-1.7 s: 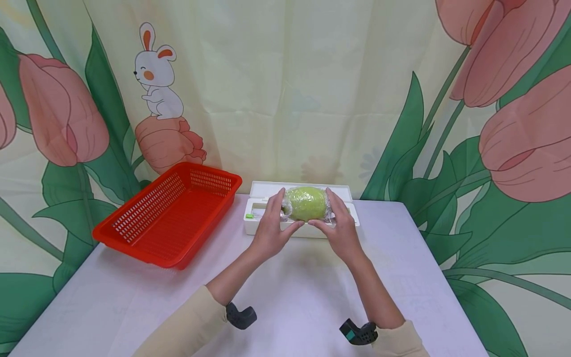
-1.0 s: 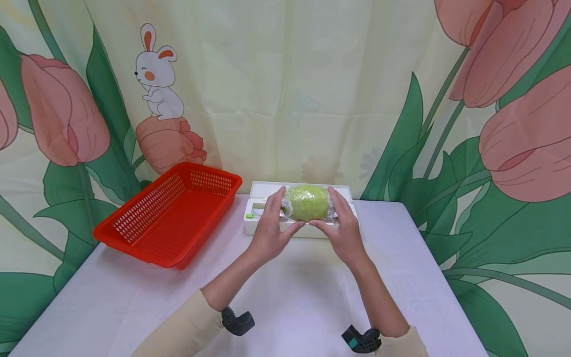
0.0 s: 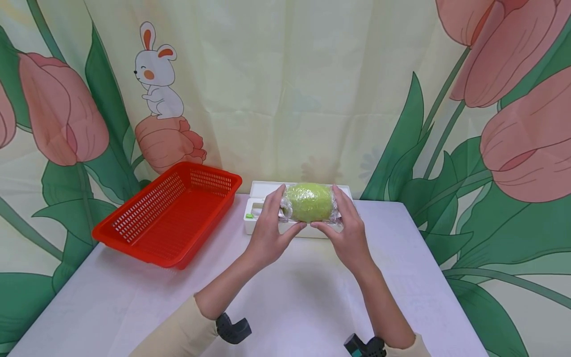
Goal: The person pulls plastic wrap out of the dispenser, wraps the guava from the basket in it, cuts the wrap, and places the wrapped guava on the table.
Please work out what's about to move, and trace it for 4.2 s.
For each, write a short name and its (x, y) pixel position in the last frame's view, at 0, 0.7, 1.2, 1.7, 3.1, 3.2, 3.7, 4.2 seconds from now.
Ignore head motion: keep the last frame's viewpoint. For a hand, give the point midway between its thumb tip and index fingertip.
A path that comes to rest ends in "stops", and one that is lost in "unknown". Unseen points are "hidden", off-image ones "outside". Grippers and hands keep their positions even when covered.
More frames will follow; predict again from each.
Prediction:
green guava in plastic wrap: (310, 202) (312, 202) (313, 203) (311, 215) (306, 217) stops
left hand: (298, 206) (299, 205) (303, 207) (308, 216) (300, 220) stops
right hand: (326, 207) (328, 207) (330, 206) (326, 208) (321, 216) (321, 218) (319, 220) (320, 215)

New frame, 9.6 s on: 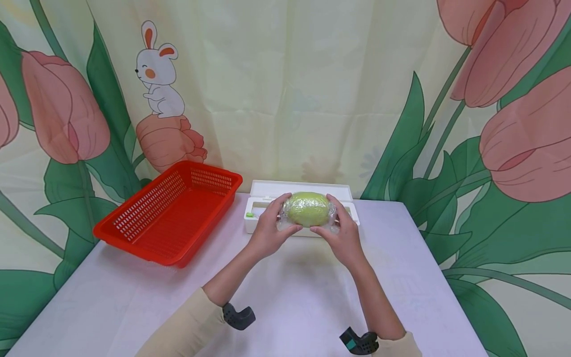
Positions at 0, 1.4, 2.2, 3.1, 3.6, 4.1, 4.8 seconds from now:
right hand: (322, 212) (324, 213) (326, 215) (327, 218) (329, 219) (330, 221) (331, 225)

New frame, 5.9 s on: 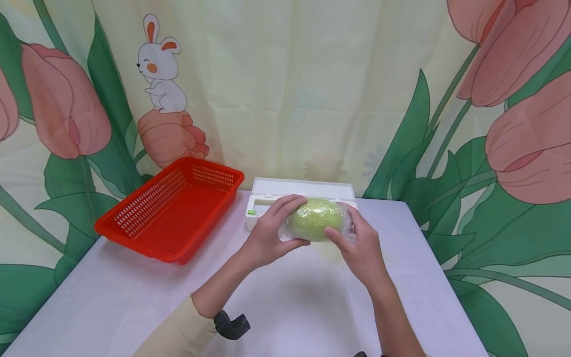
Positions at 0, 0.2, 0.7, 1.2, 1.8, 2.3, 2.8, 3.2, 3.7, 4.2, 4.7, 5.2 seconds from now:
green guava in plastic wrap: (316, 219) (313, 220) (312, 224) (313, 227) (311, 223) (311, 219) (311, 217) (310, 214) (310, 211) (310, 208) (311, 204) (312, 203)
left hand: (310, 223) (310, 223) (308, 220) (307, 228) (305, 221) (304, 221) (303, 218) (301, 214) (300, 212) (300, 209) (300, 206) (301, 204)
right hand: (333, 217) (331, 221) (326, 229) (329, 221) (324, 226) (324, 221) (323, 218) (324, 218) (324, 214) (325, 211) (326, 209) (327, 206)

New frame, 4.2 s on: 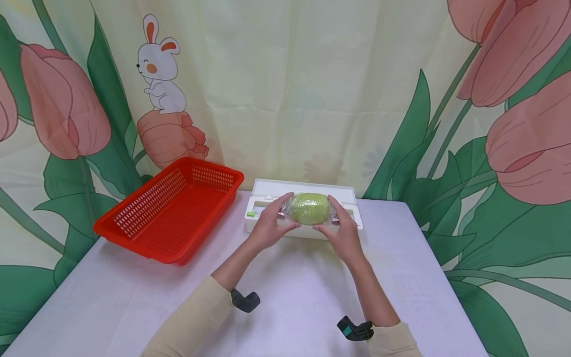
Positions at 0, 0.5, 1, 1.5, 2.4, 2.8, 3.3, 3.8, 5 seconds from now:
green guava in plastic wrap: (310, 208) (311, 205) (312, 203) (313, 201) (314, 199) (315, 199) (316, 200) (315, 200) (318, 228)
left hand: (300, 210) (300, 207) (300, 204) (301, 202) (302, 201) (301, 200) (301, 201) (302, 202) (303, 230)
right hand: (325, 212) (326, 209) (327, 207) (328, 205) (331, 205) (332, 205) (333, 206) (335, 207) (336, 233)

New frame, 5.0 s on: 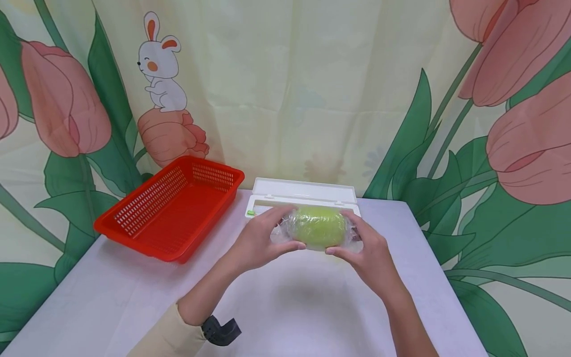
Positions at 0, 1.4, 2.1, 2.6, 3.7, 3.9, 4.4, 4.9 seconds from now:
green guava in plastic wrap: (319, 227) (306, 251) (304, 244) stops
left hand: (304, 229) (302, 252) (300, 242) (298, 239) (294, 227) (291, 225) (286, 223) (271, 219)
right hand: (336, 232) (316, 252) (314, 245) (312, 243) (320, 229) (322, 229) (327, 228) (336, 229)

